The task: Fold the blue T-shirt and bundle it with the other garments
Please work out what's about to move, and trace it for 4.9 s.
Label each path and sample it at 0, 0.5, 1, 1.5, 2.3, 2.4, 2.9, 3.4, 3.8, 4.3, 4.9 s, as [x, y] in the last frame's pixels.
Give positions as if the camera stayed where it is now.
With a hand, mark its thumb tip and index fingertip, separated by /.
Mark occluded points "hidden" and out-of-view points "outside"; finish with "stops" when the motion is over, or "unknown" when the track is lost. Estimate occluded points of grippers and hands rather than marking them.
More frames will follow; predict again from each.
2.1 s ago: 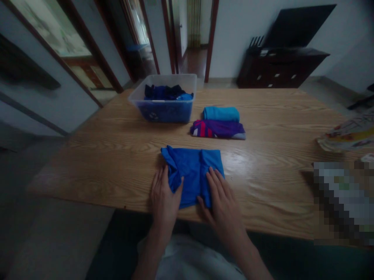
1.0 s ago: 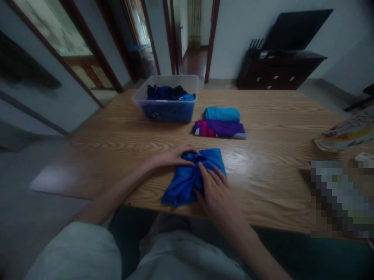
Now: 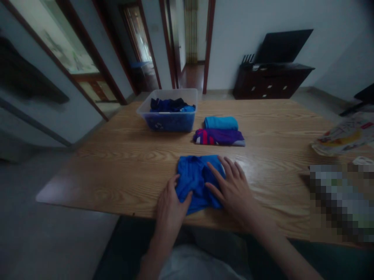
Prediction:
blue T-shirt with star logo: [199, 182] [203, 184] [208, 186] [206, 186] [204, 181] [205, 181] [213, 177] [208, 179] [215, 184] stops
left hand: [186, 191]/[178, 176] [192, 197]/[202, 187] [200, 195]/[199, 179] [204, 181]/[187, 168] [202, 173]/[205, 162] [211, 181]/[207, 162] [199, 179]/[210, 164] [203, 188]/[208, 165] [199, 175]/[215, 159] [213, 178]/[198, 161] [228, 198]/[210, 164]
right hand: [206, 184]/[206, 164] [203, 177]/[189, 170] [197, 165]/[186, 164] [197, 162]/[197, 157] [209, 177]/[202, 160] [210, 175]/[206, 164] [223, 179]/[220, 173] [210, 192]/[210, 167] [214, 197]/[219, 175] [222, 173]/[222, 159] [236, 172]/[230, 161]

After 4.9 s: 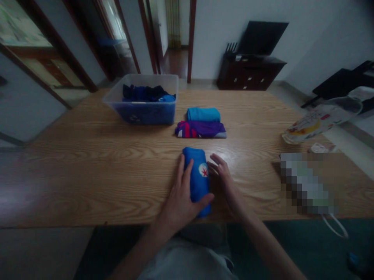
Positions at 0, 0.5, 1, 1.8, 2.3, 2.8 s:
blue T-shirt with star logo: [198, 179] [197, 182] [192, 168] [202, 142] [198, 142] [201, 142]
left hand: [210, 192]/[192, 159] [210, 232]/[213, 208] [199, 181]/[200, 165] [197, 149]/[204, 130] [213, 149]/[210, 132] [181, 115]/[181, 114]
right hand: [218, 165]/[213, 154] [186, 151]/[180, 164] [202, 155]/[199, 153] [204, 149]/[207, 131] [212, 135]/[207, 129] [213, 126]/[213, 114]

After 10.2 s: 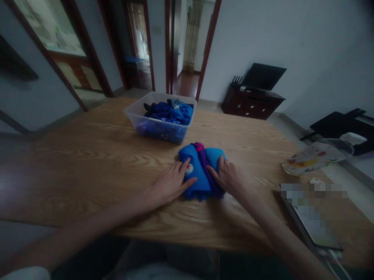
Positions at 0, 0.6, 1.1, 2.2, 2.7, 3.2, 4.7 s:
blue T-shirt with star logo: [193, 173] [189, 172] [191, 176] [183, 187] [194, 175] [191, 170] [197, 166]
purple garment with pink stripes: [206, 170] [201, 180] [201, 184] [200, 195] [200, 186] [190, 185] [192, 182]
light blue folded garment: [216, 166] [217, 182] [213, 183] [218, 200] [191, 210] [188, 211] [183, 214]
left hand: [196, 179]/[189, 159] [195, 170]/[185, 151] [195, 176]/[185, 161] [196, 185]/[190, 168] [199, 225]/[206, 178] [187, 235]/[190, 174] [190, 173]/[189, 157]

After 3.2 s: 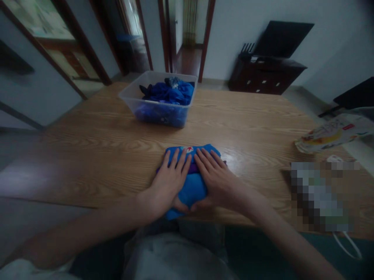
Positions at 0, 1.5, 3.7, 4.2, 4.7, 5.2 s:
blue T-shirt with star logo: [192, 152] [198, 149] [200, 154] stops
left hand: [191, 212]/[192, 158] [192, 156]/[191, 140] [218, 106]/[221, 112] [209, 101]/[208, 103] unknown
right hand: [190, 209]/[191, 156] [197, 161]/[203, 147] [217, 133]/[215, 135] [214, 111]/[212, 112] [206, 115]/[202, 114] [224, 120]/[222, 122]

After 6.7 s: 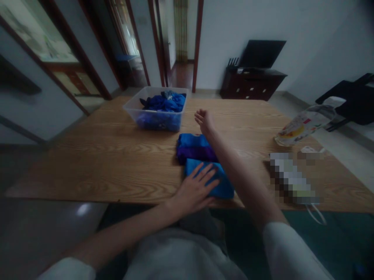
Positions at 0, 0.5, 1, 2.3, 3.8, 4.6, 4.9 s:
purple garment with pink stripes: [200, 154] [200, 154] [200, 154] [200, 154] [200, 154] [200, 154] [207, 151]
light blue folded garment: [209, 178] [200, 170] stops
left hand: [215, 199]/[219, 177] [203, 176]/[200, 154] [211, 146]/[212, 150] unknown
right hand: [200, 109]/[195, 111] [190, 111]/[191, 113] [186, 117]/[186, 118] unknown

